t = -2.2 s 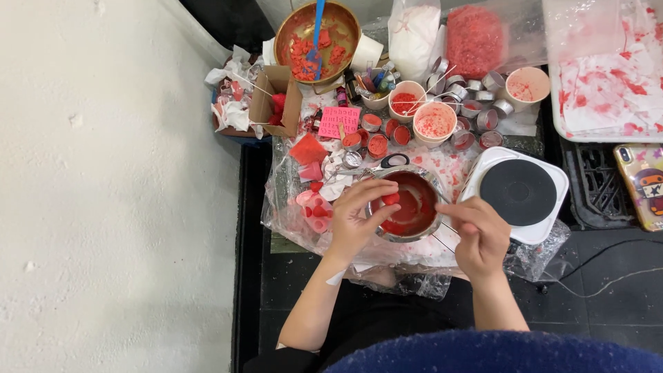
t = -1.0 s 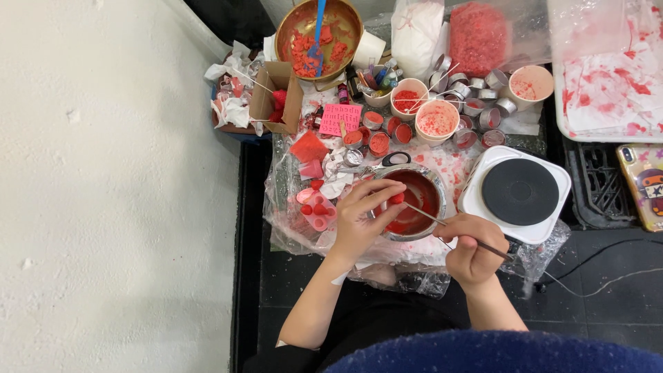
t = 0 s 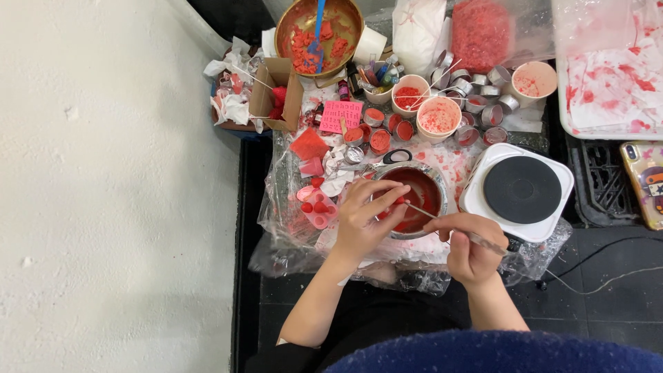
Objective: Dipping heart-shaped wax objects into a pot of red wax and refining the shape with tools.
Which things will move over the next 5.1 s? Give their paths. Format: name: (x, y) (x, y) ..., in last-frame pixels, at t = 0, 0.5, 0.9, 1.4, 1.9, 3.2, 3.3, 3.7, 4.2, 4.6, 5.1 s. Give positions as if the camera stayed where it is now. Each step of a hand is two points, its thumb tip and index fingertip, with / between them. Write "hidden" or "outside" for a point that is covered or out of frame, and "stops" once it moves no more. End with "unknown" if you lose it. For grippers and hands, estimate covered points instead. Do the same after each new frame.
thin metal carving tool: (458, 229) (458, 226) (452, 224) (456, 221) (467, 206) (448, 207) (448, 205) (446, 201) (437, 203) (438, 196) (440, 198)
red wax heart: (398, 201) (400, 200) (400, 203) (399, 199) (394, 192) (391, 197) (386, 194) (305, 162) (279, 98) (282, 92) (282, 92)
left hand: (404, 205)/(406, 187) (404, 205)/(405, 188) (403, 209)/(406, 192) (406, 205)/(407, 188) (396, 201)/(398, 179) (399, 208)/(394, 188) (392, 202)/(388, 183) (311, 166)/(306, 153) (284, 103)/(274, 85) (321, 154)/(317, 139) (329, 222)/(328, 202)
right hand: (456, 228)/(439, 223) (454, 212)/(442, 215) (435, 219)/(442, 218) (434, 218)/(450, 214) (458, 199)/(463, 195) (437, 203)/(441, 200) (438, 202)/(442, 198) (438, 200)/(439, 195) (430, 204)/(430, 196) (432, 199)/(434, 189) (431, 199)/(435, 190)

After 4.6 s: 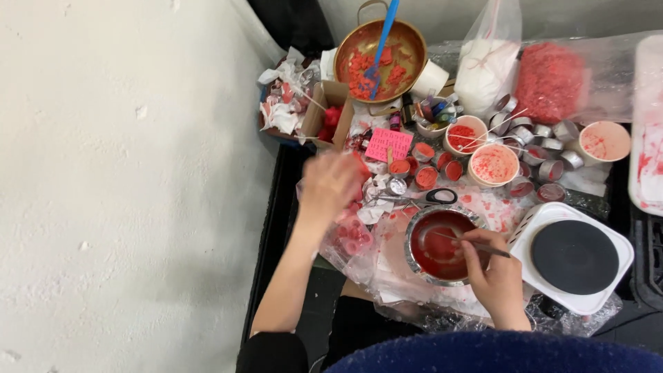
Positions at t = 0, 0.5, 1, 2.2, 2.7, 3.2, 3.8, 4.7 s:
thin metal carving tool: (471, 243) (474, 247) (492, 269) (495, 292) (494, 296) (498, 296) stops
red wax heart: (352, 233) (352, 237) (396, 244) (422, 250) (424, 252) stops
left hand: (358, 180)/(357, 166) (354, 248)/(356, 227) (398, 252)/(399, 230) (425, 259)/(426, 238) (426, 261)/(431, 241) (428, 269)/(431, 246) (426, 267)/(429, 244) (427, 262)/(433, 243)
right hand: (464, 245)/(469, 235) (465, 246)/(469, 237) (493, 268)/(488, 260) (496, 288)/(494, 280) (500, 293)/(496, 285) stops

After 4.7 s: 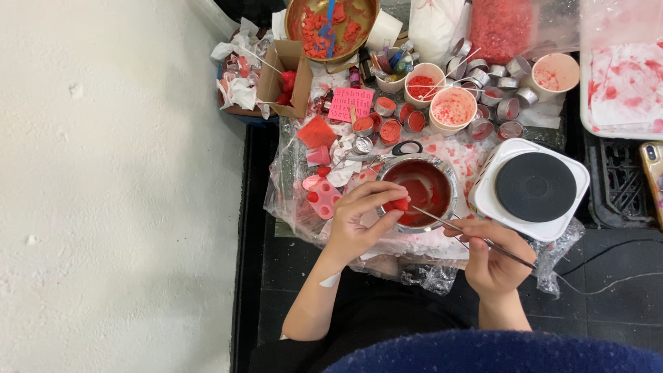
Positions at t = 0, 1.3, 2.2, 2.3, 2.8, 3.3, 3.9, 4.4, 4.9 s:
thin metal carving tool: (473, 237) (485, 195) (470, 207) (467, 211) (451, 225) (456, 231) (442, 214) (458, 202) (476, 234)
red wax heart: (399, 204) (426, 197) stops
red wax heart: (312, 196) hidden (353, 189) (376, 190) (392, 192) (392, 192) (395, 193) (393, 203) (395, 208)
left hand: (399, 214)/(402, 193) (358, 179)/(360, 165) (362, 202)/(359, 184) (377, 198)/(379, 180) (382, 195)/(391, 181) (382, 193)/(392, 181) (395, 205)/(390, 185) (405, 215)/(396, 195) (409, 216)/(400, 199)
right hand: (476, 233)/(472, 227) (484, 193)/(479, 188) (462, 209)/(465, 201) (457, 211)/(462, 205) (446, 225)/(455, 222) (444, 227)/(453, 223) (443, 220)/(453, 216) (460, 200)/(457, 201) (475, 229)/(481, 224)

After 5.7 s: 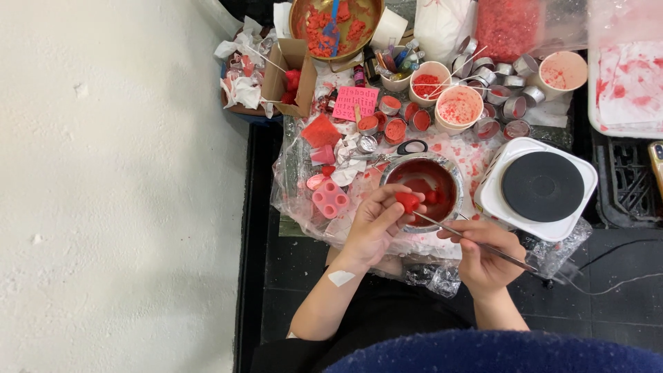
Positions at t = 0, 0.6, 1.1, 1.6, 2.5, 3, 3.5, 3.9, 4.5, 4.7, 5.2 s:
thin metal carving tool: (474, 241) (475, 216) (473, 214) (470, 218) (470, 217) (443, 199) (437, 208) (451, 215) (452, 195) (446, 204) (492, 225)
red wax heart: (407, 201) (418, 209) (420, 211) (423, 214) (425, 214) (413, 219) (420, 221) (416, 213) (392, 203) (392, 201) (401, 205)
left hand: (399, 205)/(406, 189) (417, 221)/(413, 203) (422, 223)/(418, 205) (427, 228)/(419, 209) (431, 227)/(428, 207) (425, 229)/(408, 200) (439, 235)/(418, 207) (427, 224)/(421, 202) (406, 212)/(394, 193) (407, 209)/(394, 188) (415, 212)/(404, 192)
right hand: (464, 239)/(470, 229) (461, 209)/(464, 212) (462, 210)/(460, 213) (456, 215)/(450, 215) (455, 214)/(449, 215) (467, 199)/(489, 172) (417, 216)/(422, 200) (430, 210)/(434, 199) (456, 202)/(462, 183) (450, 233)/(444, 203) (530, 236)/(499, 231)

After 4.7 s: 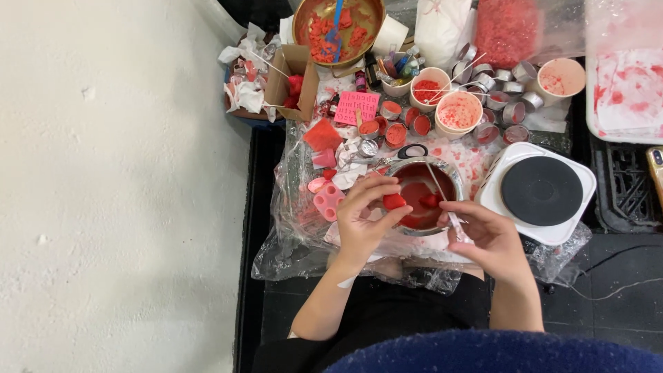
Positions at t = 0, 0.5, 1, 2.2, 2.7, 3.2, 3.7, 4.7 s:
thin metal carving tool: (448, 205) (493, 225) (485, 237) (484, 239) (488, 232) (491, 233) (519, 232) (480, 208)
red wax heart: (394, 202) (403, 206) (405, 209) (406, 210) (409, 212) (413, 212) (406, 200) (413, 190)
left hand: (408, 210)/(396, 189) (416, 213)/(405, 193) (419, 216)/(410, 197) (418, 218)/(410, 199) (421, 218)/(413, 201) (425, 219)/(416, 200) (414, 213)/(414, 189) (405, 202)/(410, 182)
right hand: (451, 234)/(445, 204) (530, 236)/(500, 232) (518, 252)/(492, 244) (510, 253)/(487, 246) (507, 231)/(486, 228) (519, 235)/(493, 224) (552, 244)/(526, 227) (496, 215)/(486, 209)

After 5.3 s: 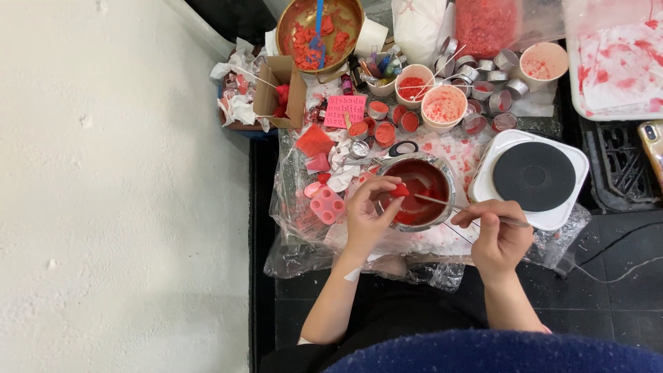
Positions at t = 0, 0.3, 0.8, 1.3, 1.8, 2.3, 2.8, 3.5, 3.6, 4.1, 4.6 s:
thin metal carving tool: (471, 210) (471, 207) (463, 209) (465, 212) (466, 214) (467, 218) (469, 218) (484, 222) (487, 215) (463, 210) (467, 211)
red wax heart: (399, 190) (393, 192) (394, 196) (396, 198) (396, 204) (399, 206) (400, 209) (381, 193) (381, 194) (388, 195) (391, 188)
left hand: (400, 201)/(394, 187) (398, 198)/(384, 185) (401, 202)/(390, 192) (404, 204)/(397, 190) (406, 209)/(402, 196) (408, 208)/(404, 197) (412, 212)/(409, 200) (389, 200)/(389, 188) (387, 200)/(386, 189) (390, 201)/(394, 188) (410, 200)/(402, 181)
right hand: (488, 213)/(478, 210) (490, 209)/(476, 207) (486, 210)/(470, 210) (489, 212)/(472, 212) (455, 215)/(471, 209) (455, 216)/(470, 212) (458, 215)/(473, 213) (469, 219)/(483, 217) (476, 211)/(492, 210) (448, 207)/(461, 198) (459, 211)/(469, 203)

